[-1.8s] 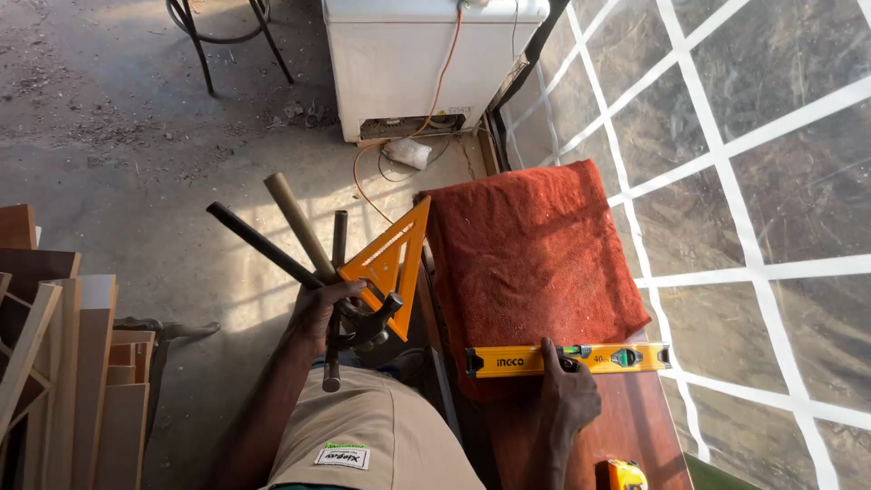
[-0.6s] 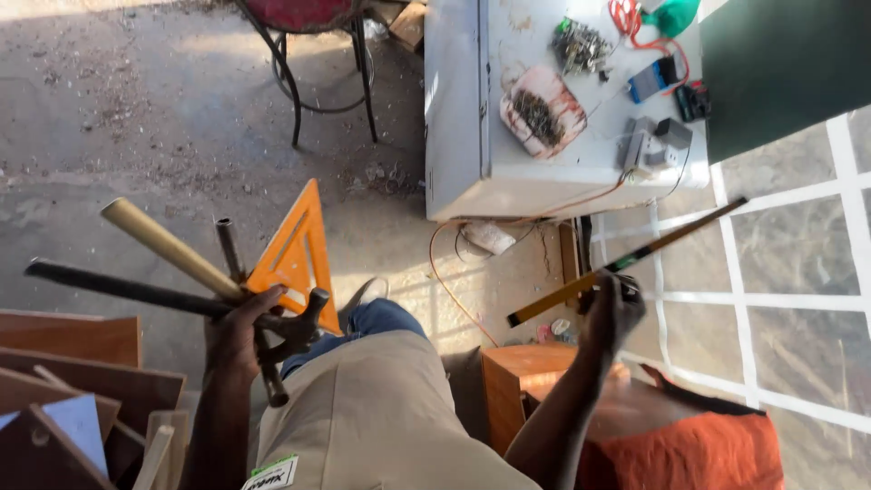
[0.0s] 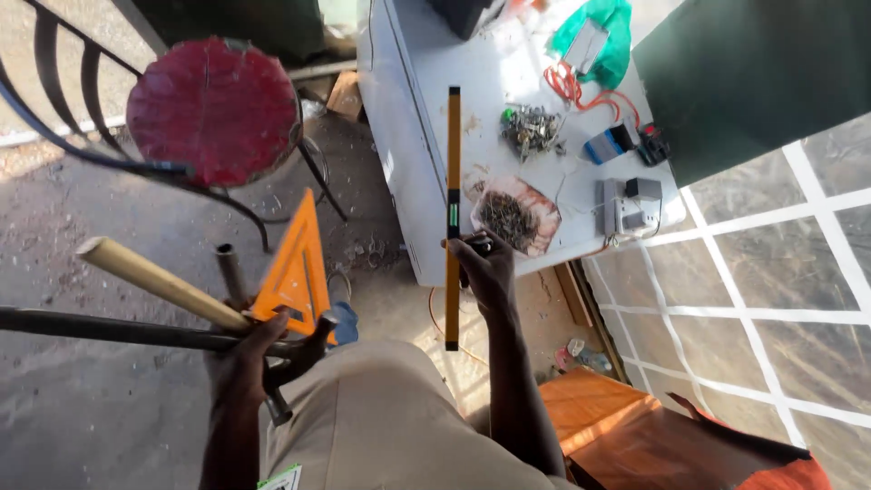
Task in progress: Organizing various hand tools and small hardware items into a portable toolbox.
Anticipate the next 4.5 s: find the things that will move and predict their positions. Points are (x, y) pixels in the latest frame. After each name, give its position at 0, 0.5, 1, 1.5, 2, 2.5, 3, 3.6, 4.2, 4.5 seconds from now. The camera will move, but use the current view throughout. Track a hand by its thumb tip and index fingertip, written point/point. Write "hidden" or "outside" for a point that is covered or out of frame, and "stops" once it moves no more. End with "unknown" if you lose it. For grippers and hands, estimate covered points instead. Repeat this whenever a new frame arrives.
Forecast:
yellow spirit level: (453, 218) (504, 129) outside outside outside outside stops
orange triangular speed square: (297, 276) (351, 131) outside outside outside outside outside outside outside outside
claw hammer with long black handle: (143, 333) (221, 89) outside outside outside outside outside outside outside outside
claw hammer with steel tube handle: (242, 310) (286, 95) outside outside outside outside outside outside outside outside
wooden-handled hammer: (184, 293) (257, 77) outside outside outside outside outside outside outside outside
left hand: (284, 316)/(265, 303) (334, 129)/(315, 125) outside outside outside outside outside outside outside outside
right hand: (451, 244)/(458, 251) (490, 141)/(496, 154) (543, 4)/(560, 10) outside outside outside outside outside outside outside

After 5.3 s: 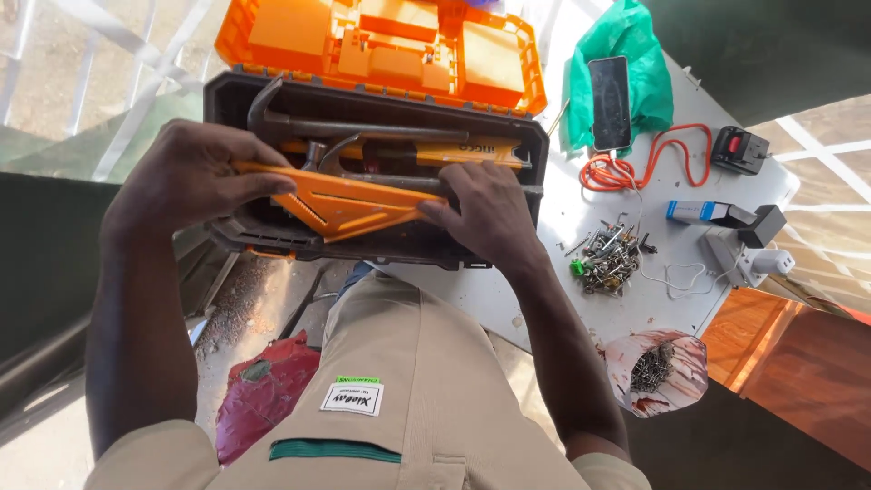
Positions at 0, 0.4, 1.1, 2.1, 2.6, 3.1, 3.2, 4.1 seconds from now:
orange triangular speed square: (343, 201) (237, 111) (371, 184) stops
claw hammer with long black handle: (415, 182) (413, 201) (452, 215) (393, 229) stops
claw hammer with steel tube handle: (357, 131) (357, 131) (357, 131) (402, 164) (375, 143) (352, 146) (356, 147) (407, 156)
left hand: (293, 189)/(293, 170) (53, 73)/(70, 85) (297, 178)/(285, 159) (285, 63)/(294, 60) (300, 136)/(306, 135) (294, 214)/(289, 177) (291, 205)/(293, 180) (385, 179)/(378, 123)
right hand: (422, 205)/(446, 191) (408, 214)/(438, 205) (455, 220)/(478, 216) (486, 193)/(519, 183) (468, 156)/(468, 134) (420, 137)/(420, 129) (427, 138)/(426, 122) (629, 239)/(618, 238)

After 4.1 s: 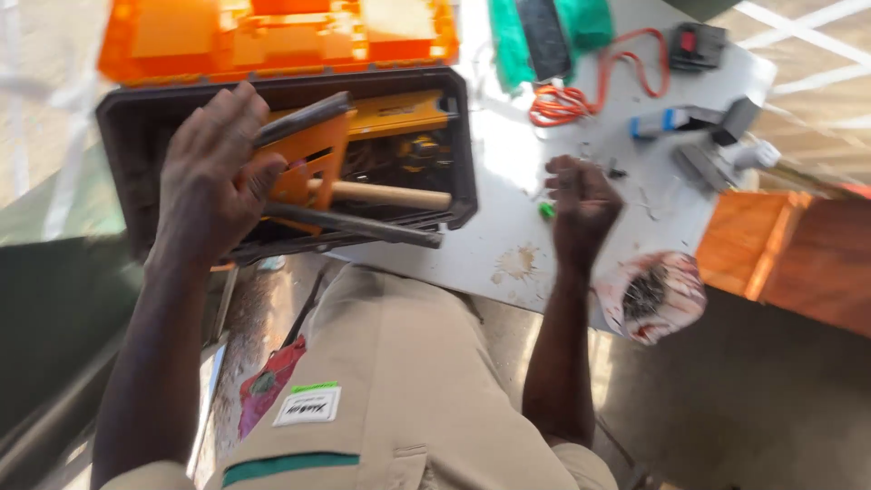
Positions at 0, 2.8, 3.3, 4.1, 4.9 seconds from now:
claw hammer with steel tube handle: (279, 127) hidden hidden (258, 140) (258, 140)
right hand: (562, 160)/(551, 162) (573, 247)/(560, 245) (521, 262)/(510, 263) (466, 161)/(474, 149) (501, 75)/(503, 84)

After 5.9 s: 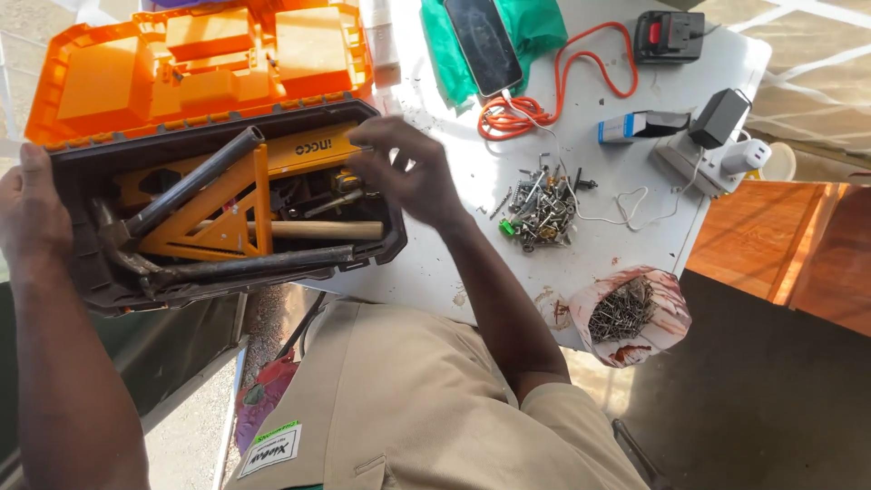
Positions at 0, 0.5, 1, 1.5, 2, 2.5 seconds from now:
black toolbox with orange lid: (218, 170) (224, 172) (232, 170) (199, 172) (190, 161) (130, 229)
translucent plastic case: (382, 48) outside (330, 67) (213, 249) (238, 246) hidden
left hand: (25, 143)/(56, 190) (18, 151)/(56, 190) (35, 132)/(63, 179) (18, 157)/(25, 127) outside/(15, 104) outside
right hand: (351, 163)/(351, 140) (358, 24)/outside (351, 118)/(344, 47) (240, 254)/(229, 231) (327, 75)/(327, 41) (311, 134)/(291, 127)

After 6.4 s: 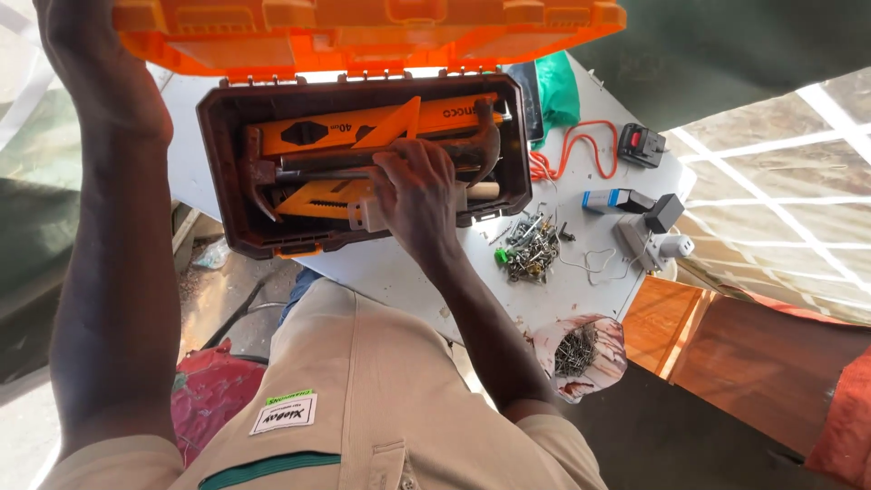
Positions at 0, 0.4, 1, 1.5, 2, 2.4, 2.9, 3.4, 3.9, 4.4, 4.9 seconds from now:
claw hammer with long black handle: (395, 155) (395, 155) (395, 155) (395, 155) (395, 155) (395, 155) (395, 155) (396, 168) (364, 178) stops
claw hammer with steel tube handle: (347, 171) (347, 171) (347, 171) (347, 171) (351, 198) (343, 193) (343, 197) (319, 189) (308, 160) (331, 142) (326, 145)
black toolbox with orange lid: (365, 143) (371, 138) (365, 145) (365, 145) (365, 144) (366, 146) (366, 149) (361, 143) (340, 135) (347, 136) (363, 141)
translucent plastic case: (401, 208) (414, 203) (409, 208) (379, 190) (327, 223) stops
left hand: outside/(100, 7) outside/(101, 6) outside/(85, 28) unknown
right hand: (370, 171)/(379, 161) (340, 192)/(364, 175) (356, 253)/(360, 209) (371, 195)/(410, 168) (380, 209)/(393, 215) (398, 194)/(396, 194) (405, 204)/(388, 197) (340, 199)/(366, 177) (343, 169)/(375, 150) (373, 153)/(387, 133) (370, 138)/(365, 135)

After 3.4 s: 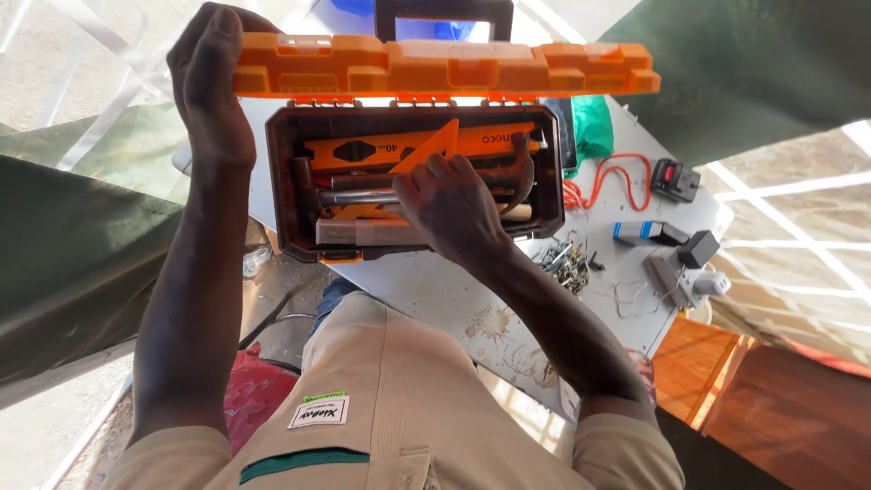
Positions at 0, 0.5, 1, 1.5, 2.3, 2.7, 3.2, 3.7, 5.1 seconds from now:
claw hammer with long black handle: (442, 184) (413, 191) (413, 191) (413, 191) hidden hidden hidden hidden hidden
claw hammer with steel tube handle: (374, 197) (369, 170) (386, 157) (383, 159) hidden hidden hidden hidden (433, 208)
black toolbox with orange lid: (418, 157) (401, 148) (405, 150) (419, 155) (435, 177) (444, 183) (443, 189) (456, 182) (454, 170)
left hand: (229, 28)/(275, 51) (227, 28)/(269, 52) (234, 28)/(228, 49) (235, 22)/(276, 47) (318, 239)/(301, 176) (339, 211)/(306, 194) (345, 215)/(306, 201) (421, 244)/(412, 201) (427, 154)/(398, 118)
right hand: (388, 210)/(414, 191) (395, 181)/(425, 166) (420, 170)/(435, 153) (419, 157)/(415, 153) (534, 282)/(519, 297) (576, 188)/(570, 184) (574, 194)/(567, 188) (656, 245)/(630, 225) (483, 212)/(489, 190)

